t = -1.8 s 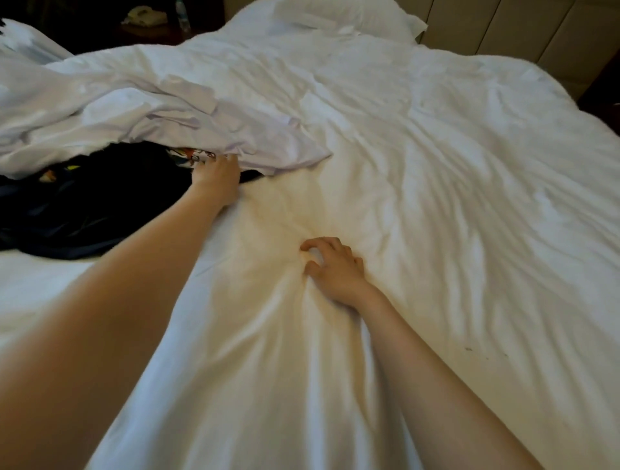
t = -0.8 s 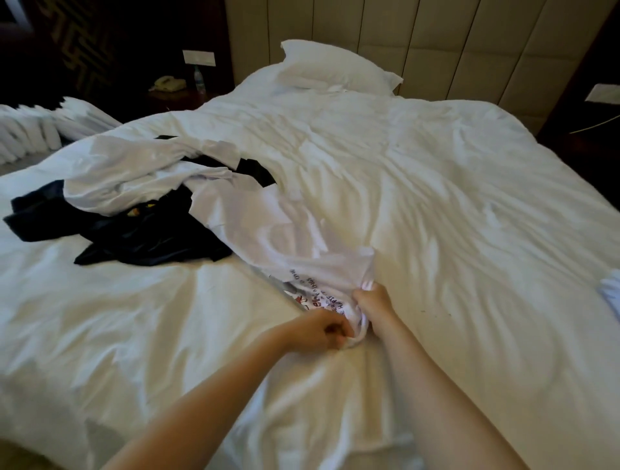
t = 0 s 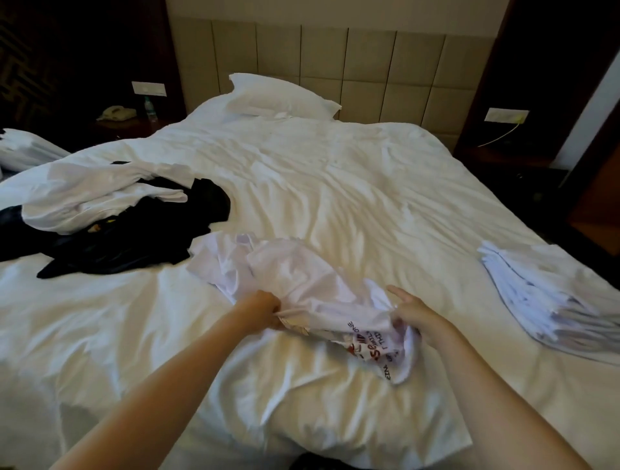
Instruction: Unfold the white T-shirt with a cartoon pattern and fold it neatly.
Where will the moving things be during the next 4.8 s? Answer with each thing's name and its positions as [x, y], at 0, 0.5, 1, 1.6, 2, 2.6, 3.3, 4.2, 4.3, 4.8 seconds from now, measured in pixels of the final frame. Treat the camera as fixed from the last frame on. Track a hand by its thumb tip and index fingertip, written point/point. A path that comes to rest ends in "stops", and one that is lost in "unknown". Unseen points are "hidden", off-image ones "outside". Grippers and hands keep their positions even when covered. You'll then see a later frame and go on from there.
white T-shirt with cartoon print: [305, 291] [324, 299] [340, 311] [351, 316] [345, 329] [392, 336] [377, 327] [389, 331] stops
left hand: [290, 325]/[272, 317] [304, 292]/[300, 306] [333, 287]/[329, 252] [332, 335]/[310, 296] [292, 297]/[310, 283] [329, 287]/[329, 264] [294, 287]/[293, 266] [346, 272]/[356, 263] [346, 273]/[354, 267] [344, 258]/[358, 244]
right hand: [391, 319]/[384, 288] [393, 307]/[402, 287] [375, 260]/[371, 264] [412, 326]/[410, 320] [358, 315]/[358, 275] [433, 284]/[462, 268] [420, 292]/[412, 284] [472, 317]/[450, 295] [481, 322]/[459, 297] [468, 303]/[460, 295]

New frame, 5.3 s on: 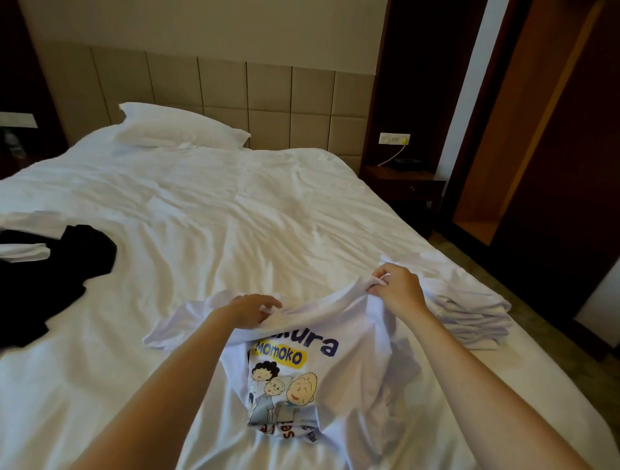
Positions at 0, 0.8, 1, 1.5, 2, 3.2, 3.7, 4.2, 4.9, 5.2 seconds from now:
white T-shirt with cartoon print: [305, 368] [297, 345] [292, 331] [258, 278] [197, 244] [217, 324] [226, 334] [226, 341] [211, 329] [210, 338]
left hand: [263, 310]/[277, 308] [218, 254]/[213, 250] [194, 191]/[183, 216] outside/[85, 15] unknown
right hand: [371, 286]/[372, 283] [379, 216]/[381, 232] [393, 181]/[387, 194] [452, 29]/[422, 67] unknown

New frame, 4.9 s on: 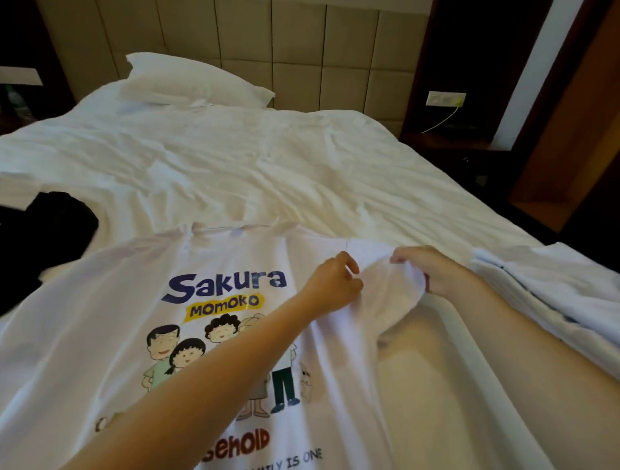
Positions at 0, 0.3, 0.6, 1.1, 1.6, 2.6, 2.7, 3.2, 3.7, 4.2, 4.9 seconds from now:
white T-shirt with cartoon print: [218, 354] [216, 369] [218, 375] [217, 382] [217, 385] outside outside outside outside outside outside
left hand: [357, 278]/[354, 269] [413, 331]/[399, 288] [435, 306]/[424, 304] [463, 322]/[457, 318] [362, 334]/[402, 328] outside outside outside outside outside outside
right hand: [389, 265]/[391, 264] [449, 270]/[443, 262] [433, 280]/[425, 265] [462, 240]/[452, 238] [435, 302]/[432, 283] outside outside outside outside outside outside

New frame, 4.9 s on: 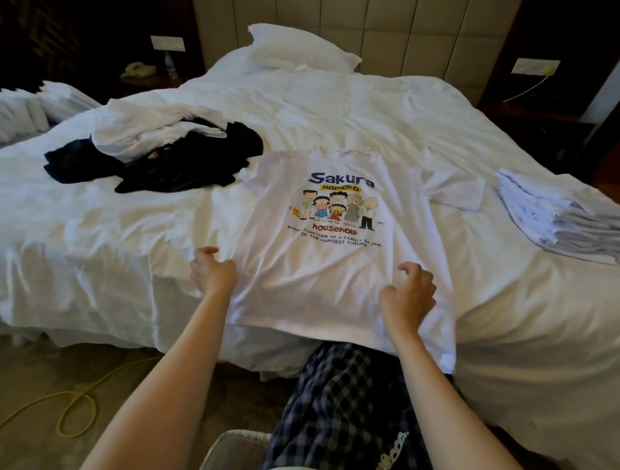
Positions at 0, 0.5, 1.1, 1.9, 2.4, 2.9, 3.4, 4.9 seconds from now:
white T-shirt with cartoon print: [334, 237] [334, 236] [333, 239] [338, 235] [347, 241] [360, 242] [369, 242] [379, 233]
left hand: [220, 265]/[213, 252] [240, 208]/[246, 211] [266, 164]/[266, 173] [346, 192]/[346, 178] [367, 193]/[374, 191] [371, 160]/[379, 157] [382, 174]/[376, 172] [413, 165]/[415, 153]
right hand: [396, 293]/[401, 269] [318, 219]/[314, 207] [322, 197]/[318, 190] [384, 168]/[381, 181] [421, 185]/[432, 191] [428, 189]/[446, 180] [427, 200]/[434, 208] [479, 182]/[495, 171]

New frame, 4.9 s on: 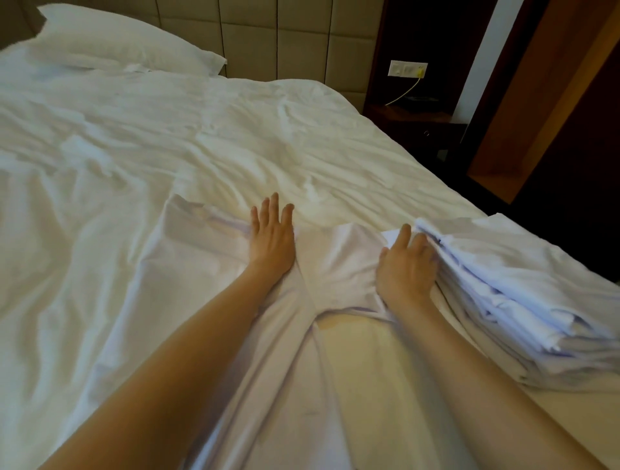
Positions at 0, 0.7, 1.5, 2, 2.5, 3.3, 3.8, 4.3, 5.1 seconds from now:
white T-shirt with cartoon print: [242, 373] [253, 422] [226, 469] outside outside outside outside outside outside
left hand: [285, 224]/[286, 201] [226, 367]/[225, 328] outside outside outside outside outside outside outside
right hand: [391, 248]/[410, 224] [314, 371]/[307, 348] outside outside outside outside outside outside outside

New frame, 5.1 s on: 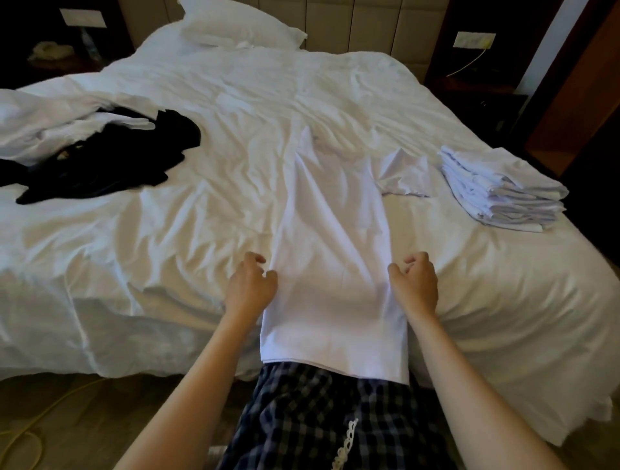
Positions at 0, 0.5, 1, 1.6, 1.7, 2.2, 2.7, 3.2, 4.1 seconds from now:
white T-shirt with cartoon print: [334, 247] [334, 236] [333, 226] [324, 225] [324, 223] [323, 222] [323, 225] [336, 232] [334, 219]
left hand: [269, 269]/[260, 259] [299, 163]/[291, 161] [320, 126]/[314, 116] [310, 145]/[306, 139] [306, 144]/[302, 145] [296, 130]/[289, 125] [294, 133]/[285, 126] [356, 167]/[348, 155] [333, 137]/[342, 146]
right hand: [394, 266]/[405, 261] [365, 173]/[367, 169] [321, 142]/[325, 135] [323, 137]/[323, 141] [319, 138]/[321, 142] [320, 135]/[323, 141] [323, 130]/[326, 129] [372, 164]/[376, 155] [359, 131]/[362, 127]

